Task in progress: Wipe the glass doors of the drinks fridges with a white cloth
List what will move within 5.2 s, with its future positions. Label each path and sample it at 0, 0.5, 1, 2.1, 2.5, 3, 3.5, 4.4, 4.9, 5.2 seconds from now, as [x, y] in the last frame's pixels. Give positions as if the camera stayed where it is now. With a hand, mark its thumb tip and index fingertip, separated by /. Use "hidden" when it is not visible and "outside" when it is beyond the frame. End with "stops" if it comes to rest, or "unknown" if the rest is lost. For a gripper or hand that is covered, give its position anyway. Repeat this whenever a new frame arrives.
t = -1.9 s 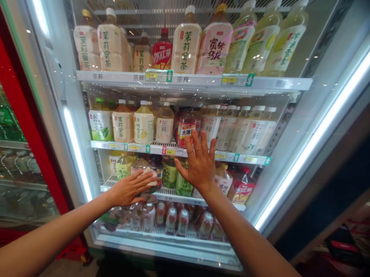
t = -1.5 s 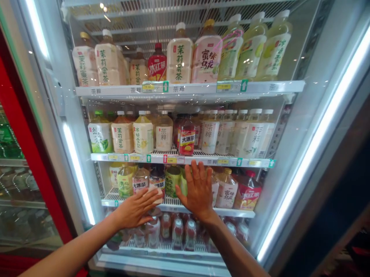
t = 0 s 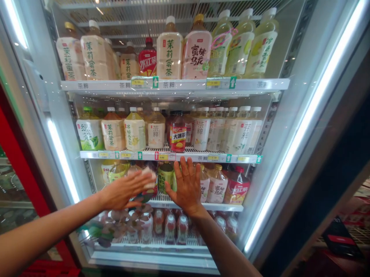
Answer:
white cloth: [149, 178] [142, 155] [126, 149] [124, 114] [138, 123] [132, 137] [132, 142] [144, 185] [151, 181] [138, 121]
left hand: [142, 203]/[155, 182] [147, 184]/[154, 160] [130, 179]/[136, 155] [154, 155]/[141, 121] [148, 160]/[153, 131] [141, 169]/[143, 141] [140, 173]/[143, 147] [138, 209]/[150, 189] [147, 202]/[158, 179] [157, 159]/[156, 129]

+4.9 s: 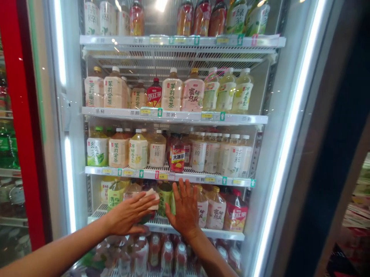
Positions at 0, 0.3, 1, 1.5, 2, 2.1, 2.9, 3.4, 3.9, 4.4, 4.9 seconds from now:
white cloth: [151, 200] [144, 144] [191, 191] [174, 165] [161, 201] [159, 199] [146, 96] [143, 121] [148, 196] [145, 220] [156, 228]
left hand: [146, 223]/[158, 198] [158, 179]/[159, 151] [181, 215]/[198, 198] [169, 193]/[180, 175] [147, 215]/[169, 216] [144, 214]/[163, 196] [107, 209]/[100, 191] [116, 202]/[109, 188] [114, 210]/[108, 195] [119, 221]/[117, 206] [124, 218]/[122, 203]
right hand: [168, 200]/[174, 184] [168, 200]/[173, 183] [214, 192]/[229, 178] [216, 192]/[232, 178] [216, 193]/[229, 179] [214, 195]/[227, 180] [141, 109]/[140, 84] [122, 154]/[123, 127] [132, 217]/[129, 191] [135, 237]/[128, 215] [136, 239]/[138, 215]

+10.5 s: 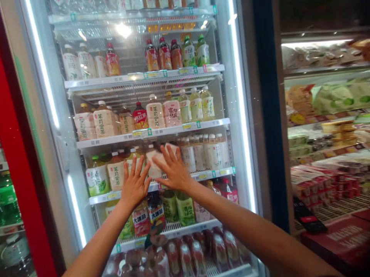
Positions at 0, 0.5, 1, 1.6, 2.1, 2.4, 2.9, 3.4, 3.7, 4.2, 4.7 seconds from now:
white cloth: [161, 160] [160, 181] [170, 172] [202, 156] [208, 168] [212, 136] [174, 140] [142, 156] [135, 125] [143, 173] [193, 195]
left hand: [151, 177]/[151, 161] [150, 178]/[150, 163] [149, 177]/[150, 162] [179, 189]/[180, 172] [183, 178]/[184, 161] [179, 176]/[181, 160] [153, 165]/[153, 149] [131, 166]/[129, 149] [126, 168]/[121, 152] [135, 183]/[131, 167] [173, 212]/[173, 195]
right hand: [157, 179]/[153, 158] [153, 200]/[153, 169] [154, 192]/[163, 166] [184, 178]/[198, 158] [194, 179]/[205, 158] [193, 157]/[208, 137] [166, 165]/[169, 138] [144, 176]/[134, 149] [131, 159]/[126, 133] [147, 192]/[138, 164] [181, 209]/[186, 189]

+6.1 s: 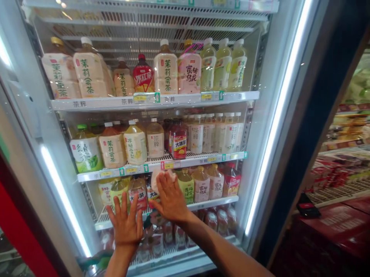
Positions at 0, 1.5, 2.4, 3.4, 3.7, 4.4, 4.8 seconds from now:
white cloth: [162, 181] [148, 178] [193, 202] [195, 172] [150, 206] [134, 175] [161, 165]
left hand: [138, 212]/[136, 198] [119, 211]/[107, 198] [151, 215]/[150, 199] [146, 208]/[143, 194] [132, 207]/[126, 194] [150, 194]/[150, 177] [163, 182]/[174, 166]
right hand: [151, 210]/[154, 187] [140, 202]/[137, 178] [177, 204]/[191, 186] [173, 191]/[188, 173] [151, 219]/[143, 197] [155, 190]/[145, 169] [199, 177]/[197, 159]

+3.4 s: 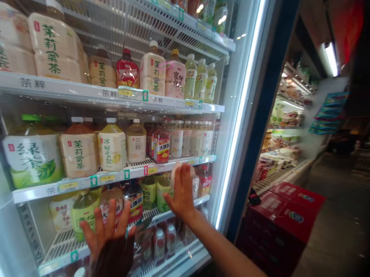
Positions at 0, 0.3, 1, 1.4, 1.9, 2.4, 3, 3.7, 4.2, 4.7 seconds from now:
white cloth: [183, 175] [132, 222] [117, 183] [149, 168] [175, 137] [181, 173] [146, 157] [152, 217] [123, 201] [142, 209]
left hand: [126, 226]/[127, 207] [108, 228]/[103, 210] [135, 205]/[139, 183] [150, 189]/[164, 170] [177, 173]/[185, 143] [178, 190]/[192, 169] [165, 200]/[169, 173] [154, 236]/[161, 210] [140, 237]/[141, 209] [151, 242]/[154, 214]
right hand: [158, 199]/[176, 176] [133, 239]/[123, 212] [141, 200]/[132, 175] [185, 180]/[185, 161] [186, 180]/[193, 159] [188, 180]/[212, 155] [180, 210]/[182, 192] [178, 214]/[177, 200] stops

